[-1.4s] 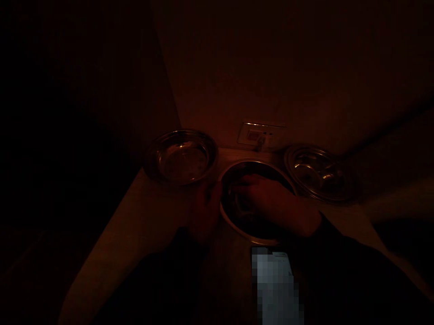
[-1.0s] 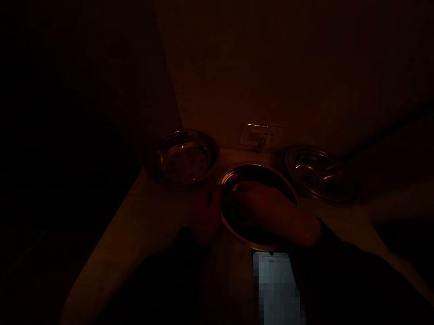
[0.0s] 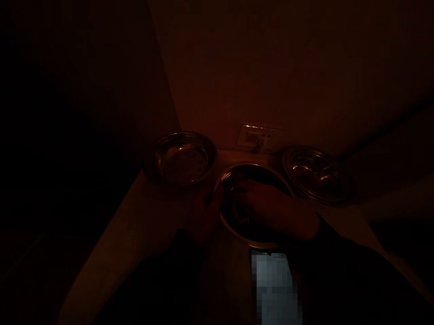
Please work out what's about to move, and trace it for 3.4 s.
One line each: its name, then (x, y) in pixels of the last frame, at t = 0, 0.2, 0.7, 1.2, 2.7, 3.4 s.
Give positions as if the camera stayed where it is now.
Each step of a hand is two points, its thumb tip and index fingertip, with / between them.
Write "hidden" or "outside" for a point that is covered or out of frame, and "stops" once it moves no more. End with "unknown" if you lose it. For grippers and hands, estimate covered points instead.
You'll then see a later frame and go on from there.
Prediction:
deep stainless steel bowl: (256, 205) (256, 204) (257, 202) (256, 203) (264, 209) (259, 193)
dark wiping cloth: (241, 205) (246, 194) (258, 183) (260, 189) (263, 237) (261, 198)
left hand: (224, 185)/(227, 187) (222, 183)/(226, 182) (221, 181)/(225, 177) (221, 182)/(225, 177) (224, 187)/(230, 181) (222, 178)/(233, 171)
right hand: (245, 203)/(230, 201) (245, 195)/(234, 184) (264, 182)/(259, 164) (274, 204)/(260, 190) (285, 261)/(250, 247) (281, 217)/(262, 204)

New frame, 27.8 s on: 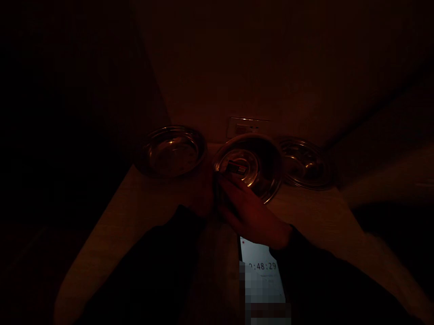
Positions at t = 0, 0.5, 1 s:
right hand: (221, 206)/(214, 178) (223, 210)/(214, 183) (226, 212)/(218, 189)

